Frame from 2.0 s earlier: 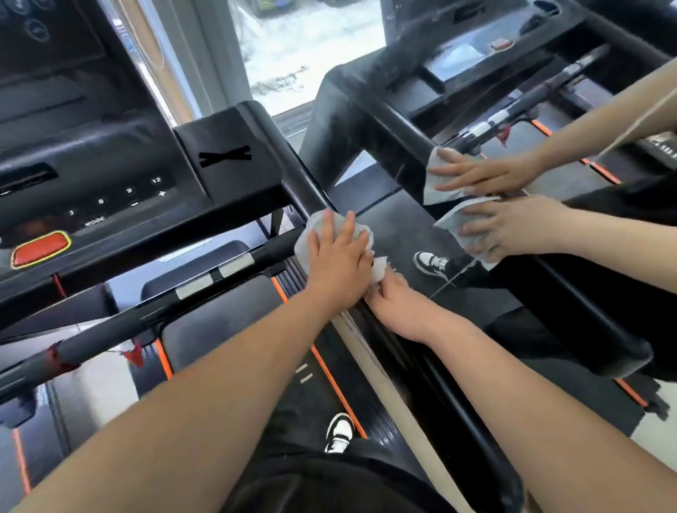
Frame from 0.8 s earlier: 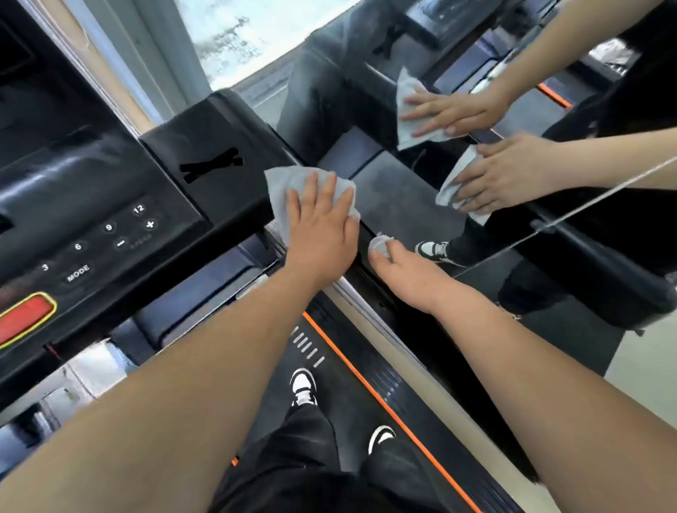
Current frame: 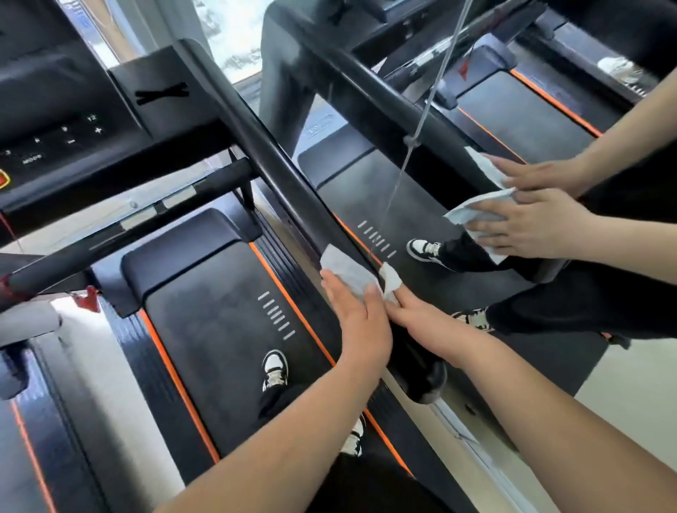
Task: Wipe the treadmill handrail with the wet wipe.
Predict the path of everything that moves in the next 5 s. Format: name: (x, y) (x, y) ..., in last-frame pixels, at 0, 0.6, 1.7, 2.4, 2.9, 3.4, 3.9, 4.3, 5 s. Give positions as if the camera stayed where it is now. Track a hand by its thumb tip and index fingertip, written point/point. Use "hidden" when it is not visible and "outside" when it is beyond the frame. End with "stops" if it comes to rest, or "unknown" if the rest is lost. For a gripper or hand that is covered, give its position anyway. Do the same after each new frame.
white wet wipe: (347, 271) (277, 183) (392, 358) (365, 345) (339, 304) (292, 249) (246, 195) (147, 126) (220, 175)
white wet wipe: (390, 280) (308, 184) (447, 357) (420, 311) (351, 251) (283, 161) (277, 155) (270, 144) (219, 122)
left hand: (372, 283)/(326, 270) (298, 168)/(291, 192) (423, 344)/(418, 355) (380, 329)/(411, 322) (304, 240)/(334, 242) (261, 181)/(289, 182) (255, 186)/(269, 188) (134, 111)/(148, 112) (220, 185)/(221, 166)
right hand: (376, 294)/(373, 272) (295, 212)/(306, 177) (430, 369)/(425, 353) (400, 322)/(417, 298) (343, 254)/(363, 232) (270, 175)/(293, 149) (268, 170)/(287, 143) (260, 162)/(281, 133) (210, 130)/(213, 126)

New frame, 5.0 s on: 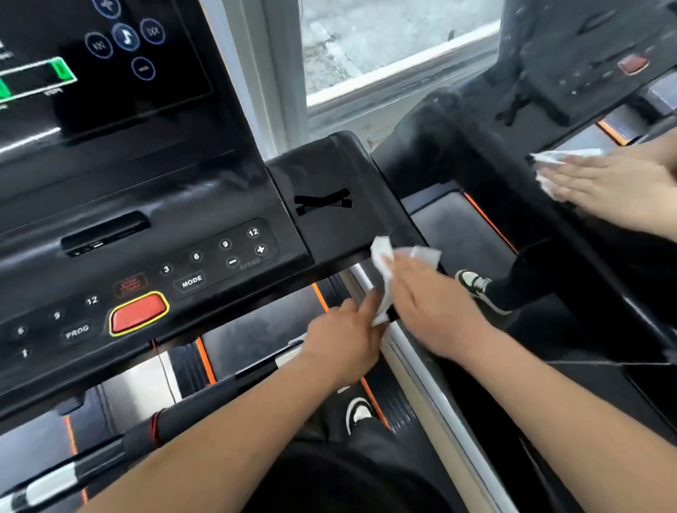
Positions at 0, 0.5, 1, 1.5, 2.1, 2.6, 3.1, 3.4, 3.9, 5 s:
white wet wipe: (379, 307) (319, 334) (298, 341) (289, 345) (321, 407) (317, 392) (313, 379) (270, 406) (226, 466) (135, 418)
white wet wipe: (400, 261) (354, 306) (351, 309) (354, 309) (354, 312) (348, 308) (311, 345) (298, 346) (214, 383) (164, 408)
left hand: (383, 324)/(376, 291) (332, 338)/(312, 330) (302, 339)/(285, 361) (291, 339)/(275, 360) (304, 391)/(326, 390) (368, 340)/(386, 323) (321, 362)/(335, 346) (244, 399)/(252, 365) (177, 451)/(215, 428) (141, 415)/(142, 442)
right hand: (394, 276)/(384, 257) (358, 304)/(366, 310) (358, 306)/(369, 314) (361, 305)/(373, 316) (375, 312)/(375, 321) (365, 330)/(350, 305) (314, 344)/(325, 349) (301, 343)/(313, 344) (214, 377)/(230, 383) (164, 397)/(186, 413)

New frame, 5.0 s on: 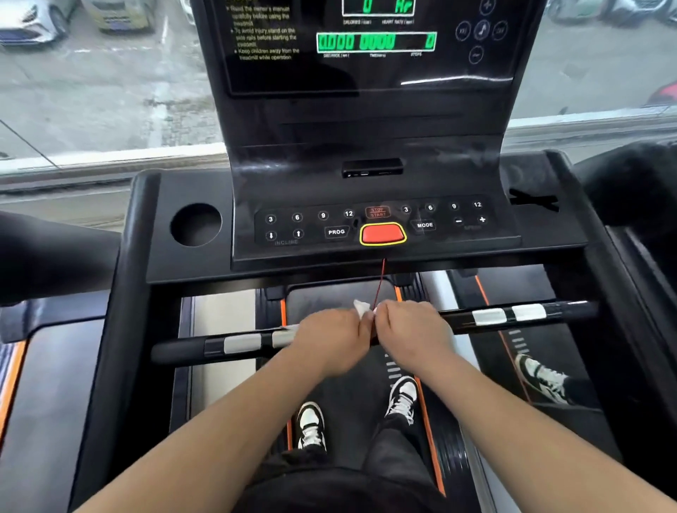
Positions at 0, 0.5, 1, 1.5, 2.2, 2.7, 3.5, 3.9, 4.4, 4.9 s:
white wet wipe: (358, 312) (333, 319) (308, 320) (258, 320) (163, 285) (233, 316) (199, 361) (188, 377) (260, 329) (251, 355)
white wet wipe: (374, 314) (362, 320) (368, 326) (305, 332) (240, 335) (264, 330) (257, 328) (215, 334) (304, 324) (302, 338)
left hand: (369, 310)/(352, 334) (339, 336)/(318, 350) (343, 342)/(334, 330) (264, 319)/(253, 341) (163, 299)/(169, 298) (223, 314)/(218, 328) (171, 359)/(185, 333) (169, 369)/(182, 349) (249, 325)/(259, 320) (276, 361)/(289, 357)
right hand: (382, 304)/(387, 326) (361, 340)/(364, 315) (361, 338)/(373, 317) (268, 338)/(282, 332) (223, 338)/(239, 340) (252, 331)/(267, 341) (239, 334)/(257, 340) (207, 340)/(223, 349) (299, 327)/(314, 342) (288, 365)/(285, 374)

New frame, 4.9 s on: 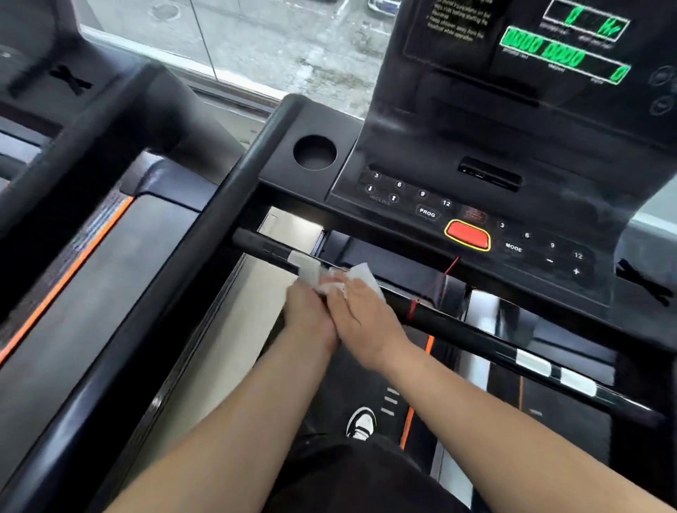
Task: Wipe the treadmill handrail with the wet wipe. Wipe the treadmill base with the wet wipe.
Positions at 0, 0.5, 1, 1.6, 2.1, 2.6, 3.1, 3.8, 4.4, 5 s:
white wet wipe: (310, 272) (331, 315) (392, 321) (468, 298) (520, 345) (518, 337) (406, 268) (275, 26) (291, 96) (320, 95)
white wet wipe: (358, 280) (522, 284) (421, 320) (585, 361) (597, 397) (600, 380) (466, 260) (353, 44) (347, 111) (324, 110)
left hand: (324, 290)/(339, 289) (312, 311)/(334, 309) (391, 317)/(421, 310) (481, 254)/(468, 265) (543, 360)/(519, 346) (556, 357)/(532, 370) (407, 215)/(403, 232) (279, 57)/(283, 53) (303, 116)/(307, 94) (319, 95)/(315, 113)
right hand: (337, 293)/(327, 303) (536, 300)/(511, 276) (427, 338)/(418, 298) (609, 340)/(585, 350) (573, 410)/(566, 373) (575, 364)/(550, 383) (465, 228)/(449, 259) (339, 76)/(338, 62) (310, 110)/(319, 102) (329, 91)/(334, 110)

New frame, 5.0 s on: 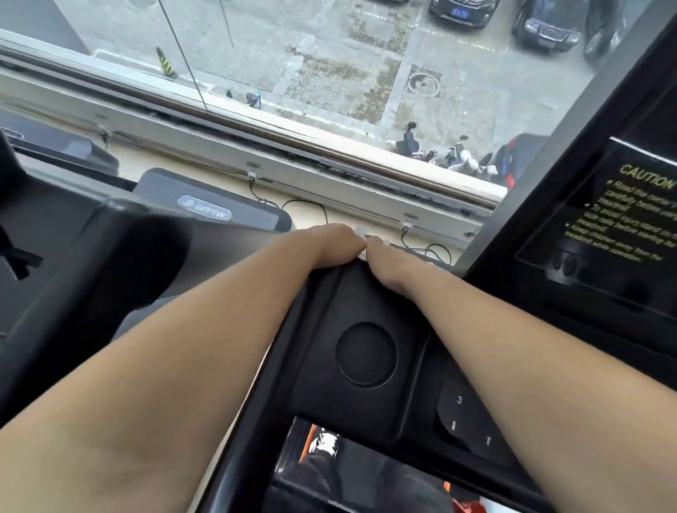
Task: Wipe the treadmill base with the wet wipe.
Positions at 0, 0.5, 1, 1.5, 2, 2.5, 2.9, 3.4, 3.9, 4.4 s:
white wet wipe: (359, 233) (330, 275) (316, 299) (293, 339) (275, 383) (315, 326) (331, 260) (307, 344) (250, 454) (281, 439)
white wet wipe: (365, 253) (394, 283) (388, 325) (382, 371) (390, 407) (411, 349) (406, 275) (367, 365) (345, 406) (380, 430)
left hand: (360, 241)/(350, 250) (336, 309)/(344, 265) (331, 345)/(343, 296) (320, 378)/(317, 323) (314, 452)/(318, 389) (329, 375)/(336, 319) (353, 301)/(362, 254) (311, 369)/(303, 316) (268, 484)/(232, 426) (284, 474)/(266, 414)
right hand: (375, 239)/(375, 244) (354, 306)/(368, 261) (339, 350)/(353, 294) (334, 398)/(348, 336) (345, 461)/(351, 390) (367, 376)/(370, 319) (365, 285)/(373, 253) (322, 387)/(326, 331) (320, 460)/(292, 409) (383, 494)/(352, 439)

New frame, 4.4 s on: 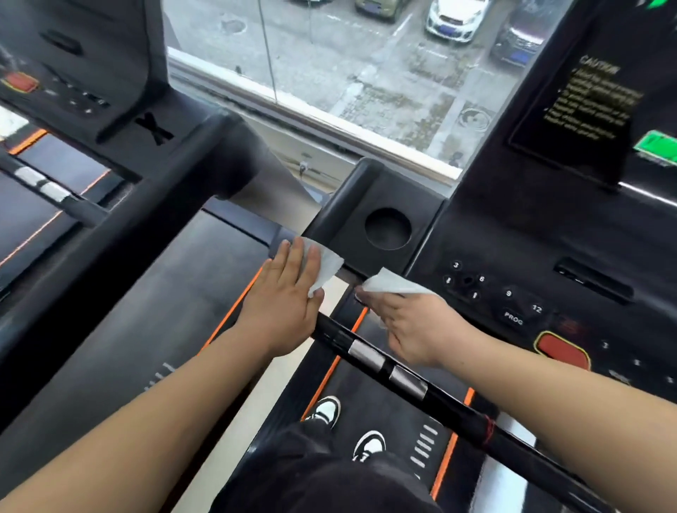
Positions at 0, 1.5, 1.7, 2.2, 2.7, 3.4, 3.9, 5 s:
white wet wipe: (318, 263) (360, 172) (355, 171) (316, 224) (288, 265) (270, 287) (282, 278) (275, 302)
white wet wipe: (391, 285) (370, 154) (381, 159) (366, 197) (344, 225) (309, 269) (303, 294) (335, 340)
left hand: (317, 287)/(310, 245) (369, 160)/(372, 161) (366, 160)/(369, 161) (331, 219)/(330, 204) (298, 257)/(303, 236) (275, 283)/(286, 261) (287, 286)/(280, 281) (282, 320)/(264, 274)
right hand: (387, 327)/(368, 294) (367, 146)/(362, 158) (366, 147)/(366, 160) (327, 203)/(329, 183) (299, 235)/(301, 215) (274, 289)/(277, 254) (308, 295)/(290, 318) (316, 348)/(323, 308)

